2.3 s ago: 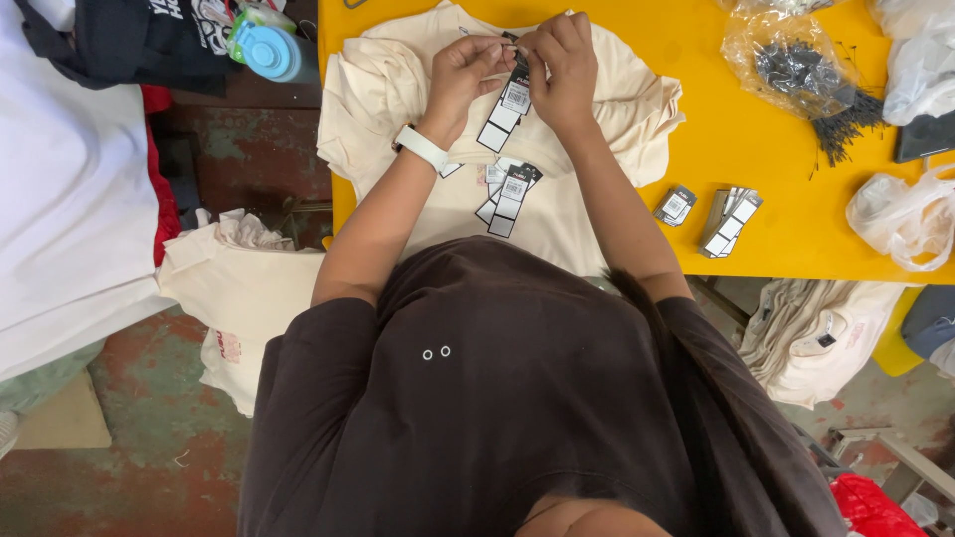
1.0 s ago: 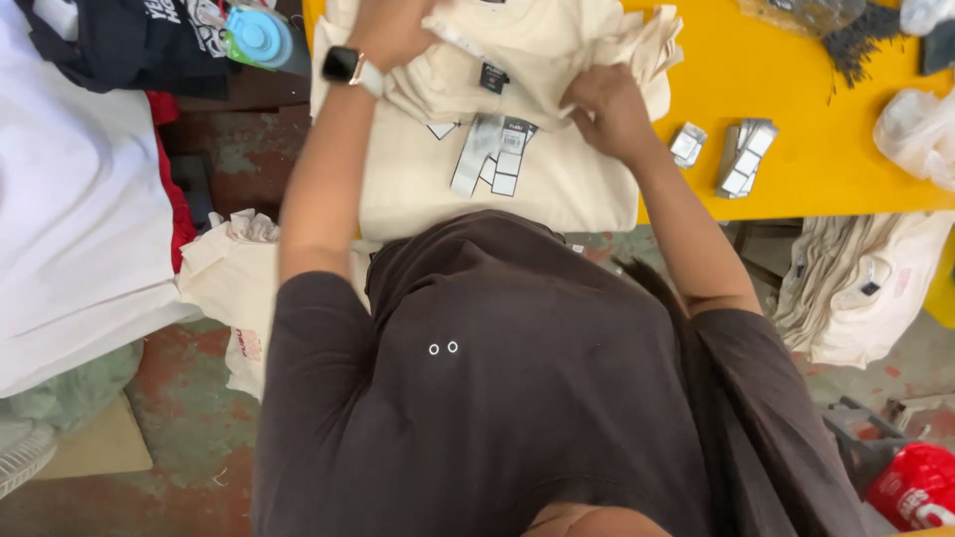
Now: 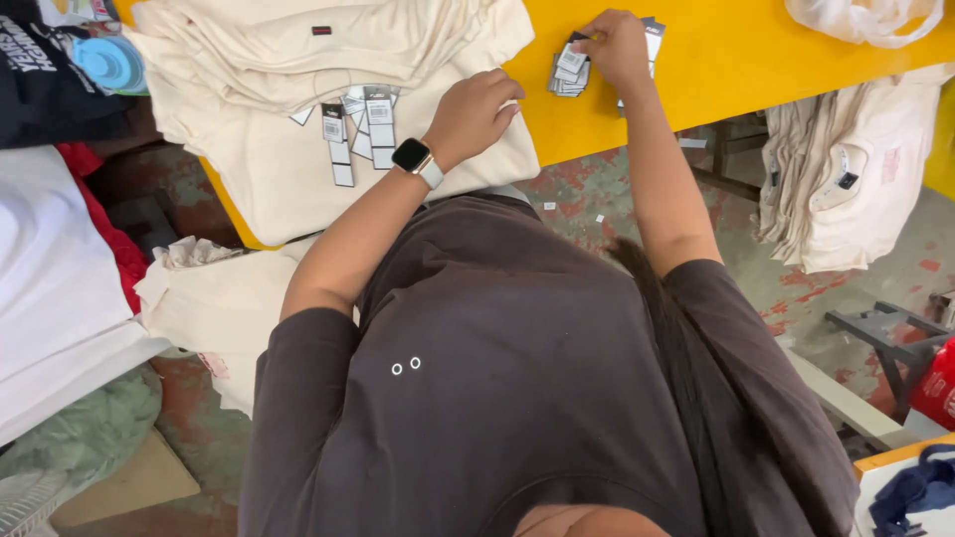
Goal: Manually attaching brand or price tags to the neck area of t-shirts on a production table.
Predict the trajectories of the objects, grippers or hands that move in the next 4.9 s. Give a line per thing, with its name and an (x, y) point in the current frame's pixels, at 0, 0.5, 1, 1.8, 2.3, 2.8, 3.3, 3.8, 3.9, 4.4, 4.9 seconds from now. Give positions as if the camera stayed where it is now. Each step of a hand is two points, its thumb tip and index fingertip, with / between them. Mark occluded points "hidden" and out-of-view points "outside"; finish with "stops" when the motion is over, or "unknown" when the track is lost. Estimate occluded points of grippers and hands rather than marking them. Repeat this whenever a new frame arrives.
long black-and-white hang tag: (651, 48) (651, 48) (624, 84) (580, 80) (530, 80) (429, 87) (317, 118) (254, 99) (249, 92) (231, 69) (243, 55)
small barcode price tag: (573, 57) (552, 88) (567, 92) (596, 56) (543, 50) (429, 61) (301, 95) (231, 79) (225, 72) (208, 46) (225, 43)
thin black tag string: hidden hidden hidden hidden hidden outside (336, 65) (265, 56) (260, 49) (242, 36) (259, 31)
left hand: (514, 105)/(519, 98) (545, 88)/(532, 91) (559, 88)/(547, 93) (585, 54)/(586, 17) (530, 47)/(525, 22) (429, 51)/(418, 43) (322, 75)/(311, 51) (267, 67)/(256, 39) (263, 61)/(253, 34) (257, 50)/(250, 22) (257, 46)/(248, 13)
right hand: (572, 42)/(585, 36) (630, 34)/(652, 19) (641, 53)/(650, 46) outside/(699, 2) unknown

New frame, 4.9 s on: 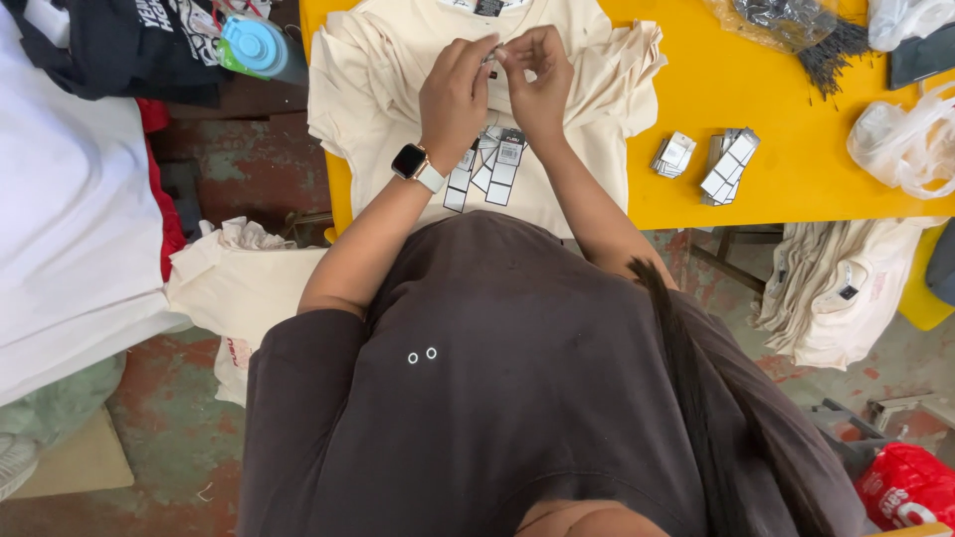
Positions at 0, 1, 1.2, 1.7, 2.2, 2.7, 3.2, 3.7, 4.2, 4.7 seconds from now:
long black-and-white hang tag: (488, 72) (462, 90) (469, 85) (466, 88) (464, 87) (466, 82) (463, 82) (463, 85) (464, 91) (469, 93)
small barcode price tag: (491, 60) (473, 66) stops
thin black tag string: (495, 52) (501, 24) (502, 20) (492, 27) (485, 30) (492, 22) (484, 27) (476, 28) hidden hidden
left hand: (481, 64)/(492, 35) (472, 52)/(465, 36) (477, 33)/(479, 6) (472, 28)/(477, 25) (475, 30)/(478, 30) (477, 28)/(475, 25) (471, 29)/(476, 25) (429, 40)/(447, 37) (462, 56)/(463, 50) (449, 50)/(462, 42)
right hand: (499, 49)/(516, 48) (534, 3)/outside (516, 20)/(510, 4) (493, 28)/(496, 12) (493, 37)/(492, 2) (507, 24)/(509, 24) (490, 35)/(491, 18) (479, 31)/(483, 27) (466, 28)/(456, 16) (474, 10)/outside

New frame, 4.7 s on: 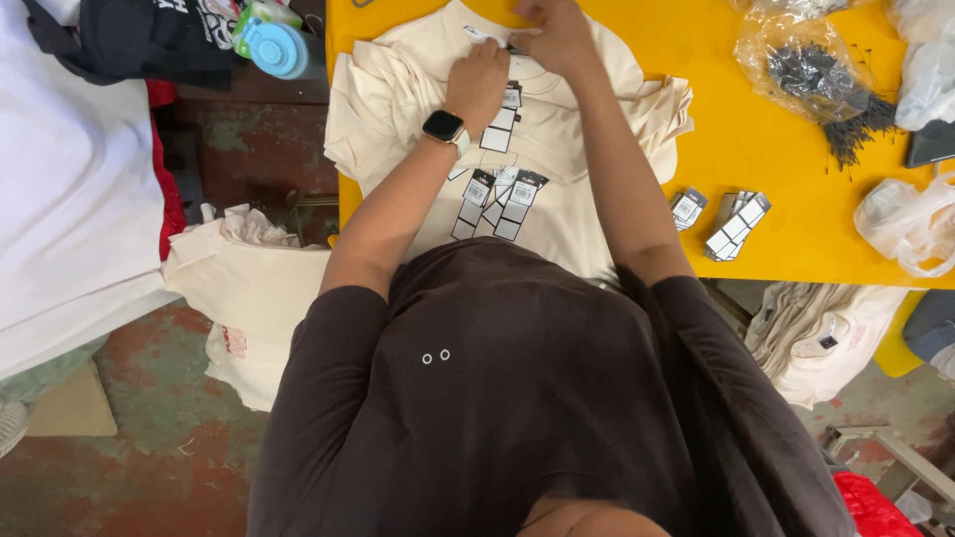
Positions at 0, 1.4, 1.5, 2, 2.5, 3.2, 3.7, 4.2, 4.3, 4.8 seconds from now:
right hand: (520, 39)/(521, 17) (565, 45)/(576, 32) (573, 39)/(602, 40) (574, 62)/(560, 52) (550, 64)/(540, 52) (540, 65)/(530, 60) stops

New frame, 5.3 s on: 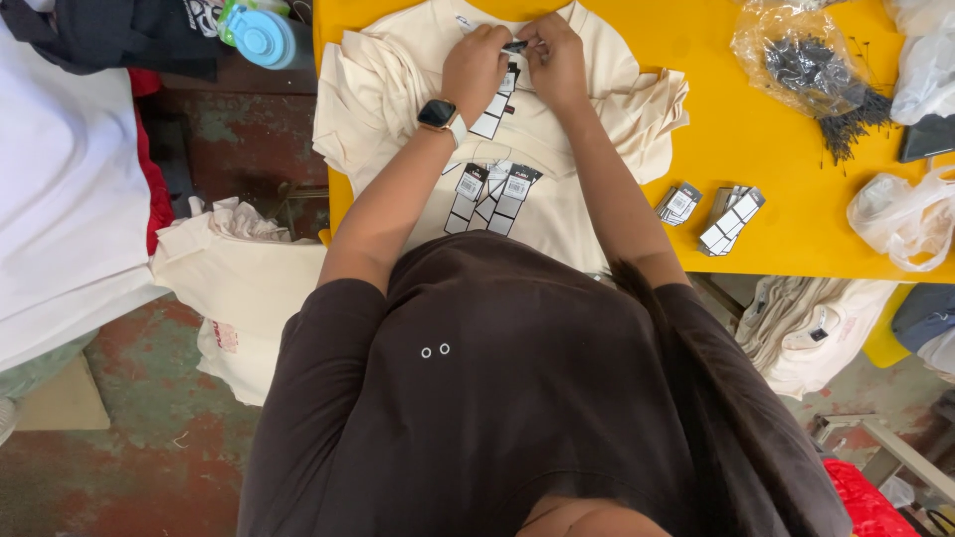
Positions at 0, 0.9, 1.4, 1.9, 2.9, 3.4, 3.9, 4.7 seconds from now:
long black-and-white hang tag: (492, 107) (490, 105) (490, 109) (489, 108) (504, 107) (511, 107) (515, 113) (518, 119)
thin black tag string: (515, 46) (510, 47) (510, 51) (510, 53) (488, 50) (487, 43) (489, 51) hidden
left hand: (500, 54)/(502, 47) (490, 58)/(490, 50) (491, 54)/(498, 51) (499, 58)/(498, 57) (478, 51)/(480, 54) (482, 50)/(470, 31) (481, 52)/(474, 37) (485, 58)/(483, 68)
right hand: (538, 50)/(522, 39) (526, 49)/(517, 37) (528, 52)/(522, 52) (521, 53)/(519, 47) (496, 52)/(486, 39) (496, 34)/(493, 41) (505, 42)/(495, 53) (505, 48)/(494, 62)

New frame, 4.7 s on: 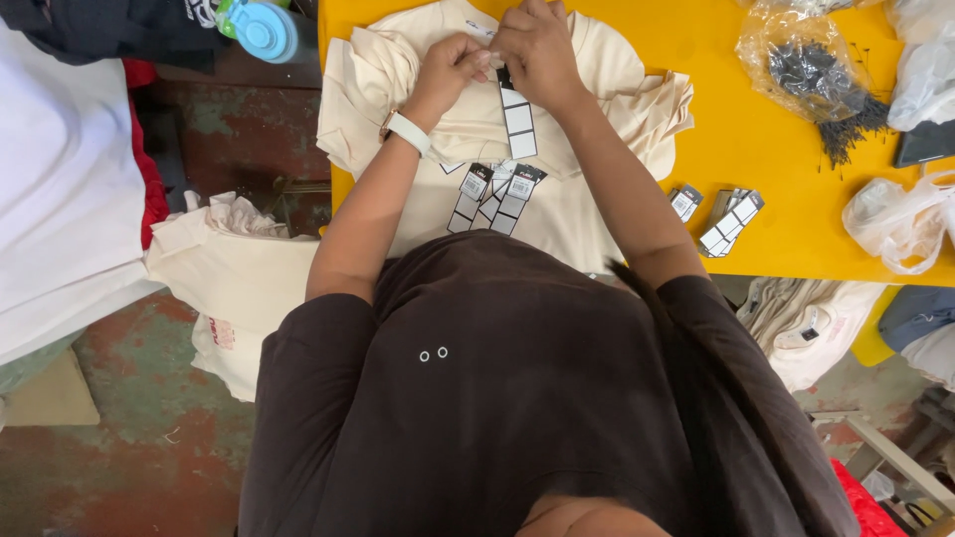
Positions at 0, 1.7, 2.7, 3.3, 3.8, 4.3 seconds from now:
stack of cream t-shirts: (504, 149) (510, 169) (554, 237) (587, 219) (361, 439) (246, 396)
long black-and-white hang tag: (518, 116) (521, 141) hidden (568, 125) hidden hidden
small barcode price tag: (507, 78) (527, 116) hidden (565, 105) hidden hidden
right hand: (507, 44)/(495, 58) (649, 100)/(681, 78) (688, 286)/(669, 236) (701, 249)/(690, 215) unknown

